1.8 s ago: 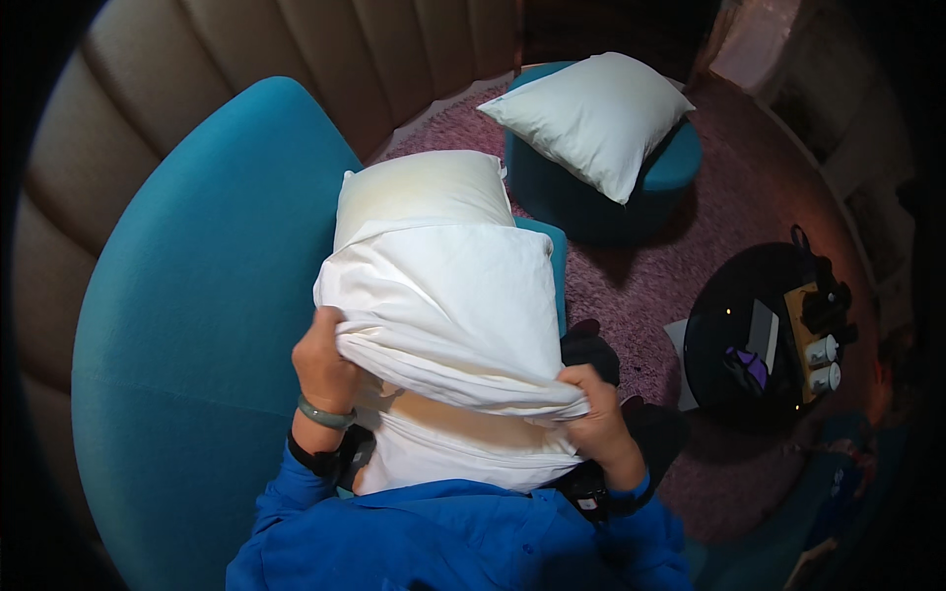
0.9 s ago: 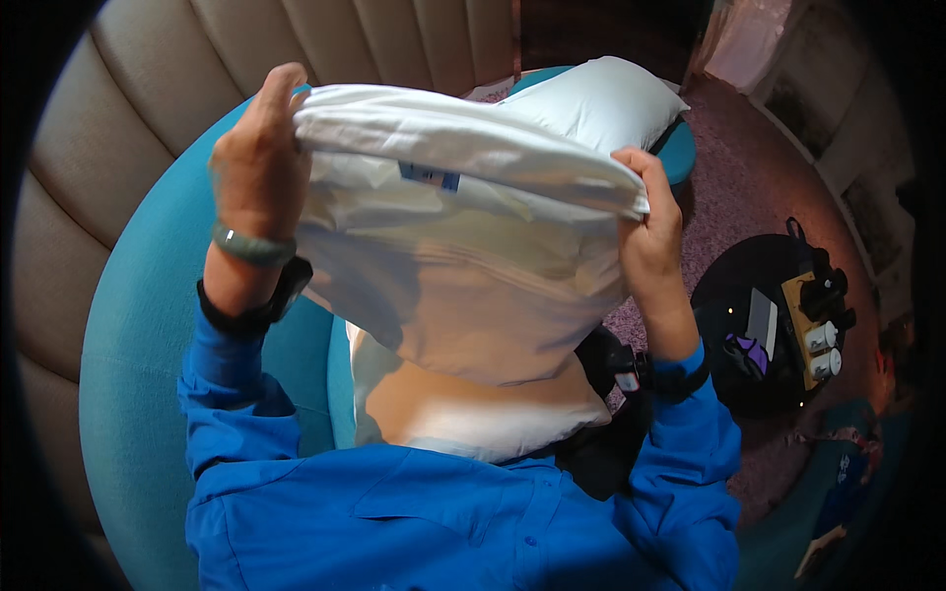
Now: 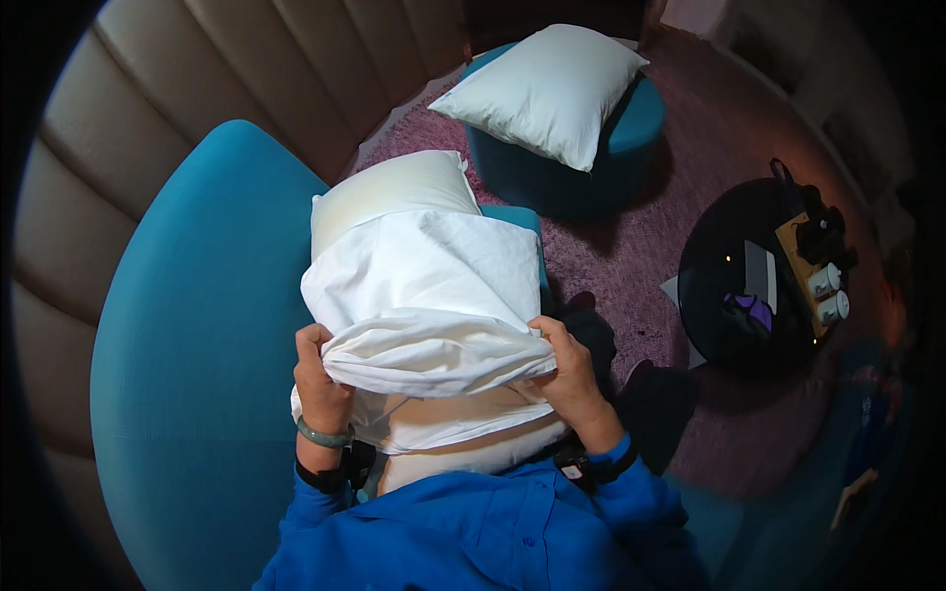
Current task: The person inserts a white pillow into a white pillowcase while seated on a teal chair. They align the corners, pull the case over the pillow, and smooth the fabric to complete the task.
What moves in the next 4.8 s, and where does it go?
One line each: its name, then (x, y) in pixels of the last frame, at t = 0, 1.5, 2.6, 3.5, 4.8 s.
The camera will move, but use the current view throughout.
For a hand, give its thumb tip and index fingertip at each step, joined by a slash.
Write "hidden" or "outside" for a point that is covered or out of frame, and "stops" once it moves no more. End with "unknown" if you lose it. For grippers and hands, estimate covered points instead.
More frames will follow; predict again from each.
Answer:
white pillowcase: (429, 325) (442, 327) (447, 331) (453, 342) (442, 344)
left hand: (356, 346)/(331, 337) (355, 334)/(336, 327) (366, 339)/(350, 338) (352, 318)/(342, 319) (351, 299)/(338, 325)
right hand: (517, 364)/(531, 323) (533, 351)/(548, 327) (536, 347)/(568, 312) (564, 368)/(592, 366) (559, 389)/(575, 378)

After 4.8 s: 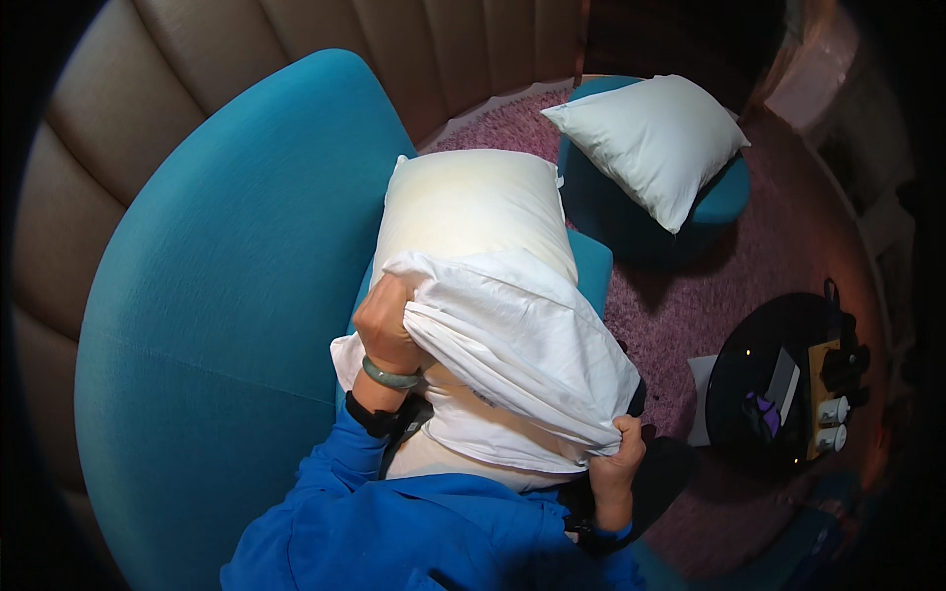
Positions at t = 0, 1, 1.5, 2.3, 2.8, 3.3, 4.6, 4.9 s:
white pillowcase: (506, 358) (509, 359) (514, 356) (504, 361) (508, 365) (507, 359) (508, 359) (539, 369)
left hand: (433, 284)/(410, 305) (427, 286)/(417, 263) (423, 287)/(411, 268) (441, 292)/(410, 303) (454, 302)/(422, 285) (441, 290)/(418, 299) (420, 286)/(405, 283) (423, 293)/(408, 292)

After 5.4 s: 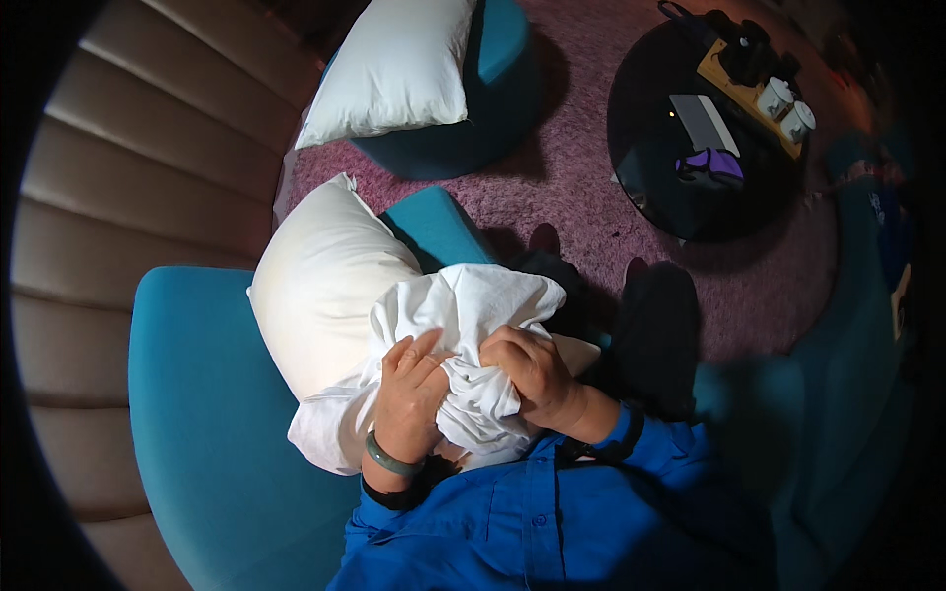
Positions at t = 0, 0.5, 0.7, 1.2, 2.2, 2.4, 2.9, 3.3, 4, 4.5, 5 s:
white pillowcase: (458, 347) (472, 359) (480, 359) (470, 359) (471, 375) (472, 376) (479, 377) (480, 377) (480, 375) (402, 374) (317, 316)
left hand: (450, 387)/(446, 379) (490, 421)/(481, 407) (482, 399)/(468, 386) (471, 382)/(459, 373) (474, 391)/(458, 379) (471, 389)/(455, 378) (490, 411)/(482, 391) (487, 408)/(476, 389) (506, 444)/(502, 423) (320, 401)/(303, 388) (216, 271)/(217, 267)
right hand: (477, 385)/(486, 357) (501, 316)/(518, 287) (497, 334)/(521, 303) (500, 355)/(514, 328) (505, 362)/(524, 320) (504, 364)/(520, 327) (481, 337)/(502, 302) (490, 356)/(500, 314) (482, 305)/(497, 278) (467, 278)/(474, 244) (366, 290)/(371, 278)

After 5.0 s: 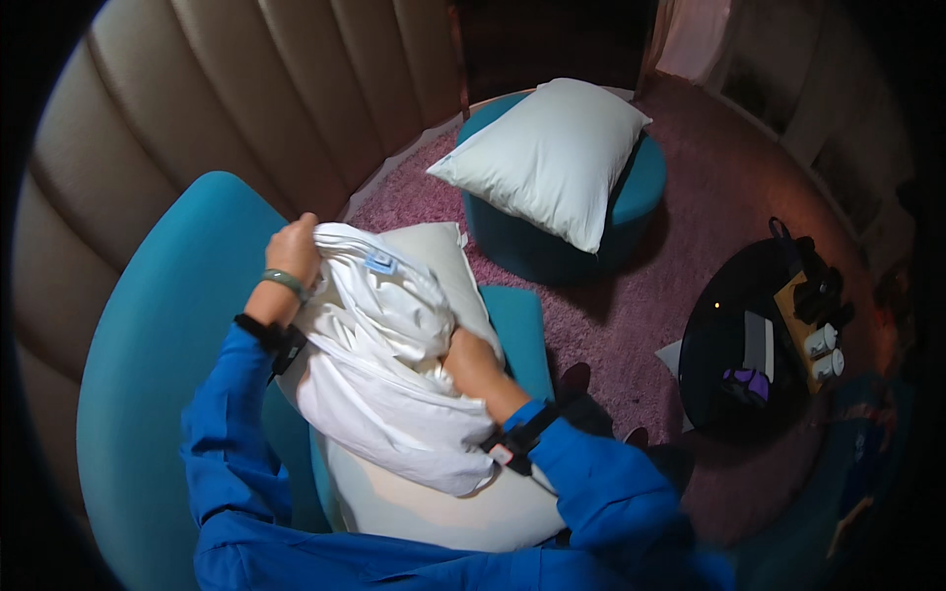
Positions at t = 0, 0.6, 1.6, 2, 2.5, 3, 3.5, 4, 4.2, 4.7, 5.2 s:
white pillowcase: (384, 347) (425, 337) (478, 368) (648, 448) (627, 469) (615, 471) (594, 481) (546, 473) (542, 464) (512, 469) (496, 457)
cream-white bare pillow insert: (421, 384) (445, 329) (402, 348) (439, 384) (440, 409) (433, 410) (430, 408) (398, 412) (405, 409) (388, 420) (387, 422)
left hand: (308, 236)/(311, 233) (399, 250)/(404, 247) (456, 303)/(448, 290) (526, 469)/(522, 467) (525, 507)/(518, 506) (522, 506)/(514, 506) (508, 497)/(503, 490) (546, 566)/(552, 555) (549, 538)/(550, 533) (436, 471)/(450, 473) (453, 435)/(458, 434)
right hand: (441, 352)/(449, 343) (443, 342)/(447, 331) (494, 369)/(502, 355) (701, 381)/(721, 357) (664, 401)/(672, 355) (636, 400)/(644, 368) (608, 430)/(621, 405) (543, 425)/(542, 400) (537, 425)/(534, 401) (512, 425)/(505, 396) (504, 428)/(489, 379)

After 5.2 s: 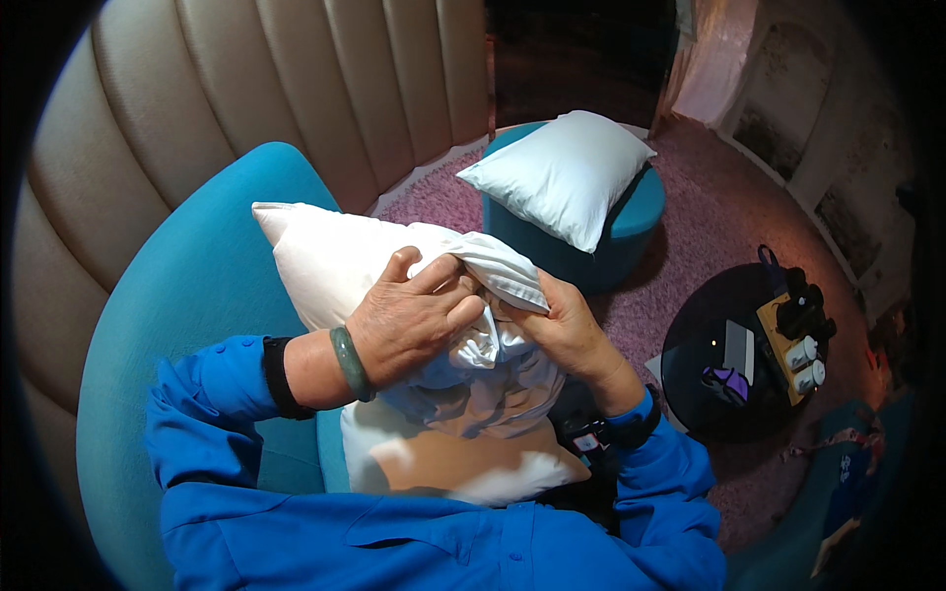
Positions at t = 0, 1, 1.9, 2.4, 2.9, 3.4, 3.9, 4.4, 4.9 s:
white pillowcase: (488, 340) (489, 333) (499, 349) (495, 356) (495, 355) (494, 349) (495, 350) (475, 330) (473, 316)
cream-white bare pillow insert: (399, 340) (399, 325) (405, 327) (401, 329) (408, 332) (407, 329) (409, 330) (419, 332) (433, 344)
left hand: (457, 320)/(463, 310) (462, 312)/(479, 299) (481, 349)/(488, 326) (481, 355)/(486, 331) (486, 355)/(490, 326) (491, 355)/(492, 324) (491, 359)/(494, 327) (428, 309)/(426, 278) (380, 273)/(380, 240)
right hand: (497, 311)/(489, 277) (510, 317)/(505, 288) (508, 312)/(515, 285) (518, 326)/(527, 297) (521, 315)/(514, 298) (525, 334)/(537, 321) (519, 342)/(523, 326) (539, 345)/(536, 330) (564, 327)/(556, 323)

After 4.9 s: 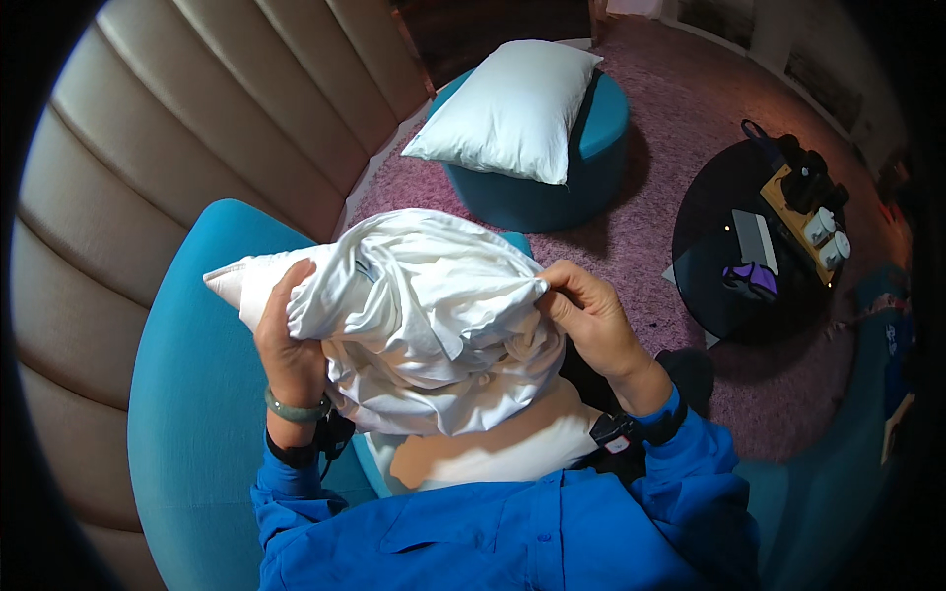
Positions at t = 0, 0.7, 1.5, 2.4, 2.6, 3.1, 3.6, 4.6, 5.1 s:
white pillowcase: (432, 318) (471, 326) (477, 333) (485, 326) (478, 332) (478, 337) (472, 337) (464, 329) (467, 342)
cream-white bare pillow insert: (399, 362) (386, 352) (388, 342) (391, 340) (391, 340) (396, 344) (399, 349) (391, 342) (387, 340)
left hand: (328, 305)/(313, 275) (446, 322)/(476, 267) (461, 320)/(474, 299) (464, 323)/(473, 295) (461, 322)/(467, 293) (464, 328)/(466, 305) (465, 317)/(467, 271) (420, 311)/(450, 261) (452, 328)/(458, 313)
right hand: (536, 295)/(526, 293) (517, 293)/(507, 291) (520, 269)/(520, 254) (530, 228)/(502, 235) (510, 268)/(498, 246) (524, 273)/(523, 259) (490, 297)/(481, 273) (493, 292)/(485, 269) (493, 324)/(497, 290)

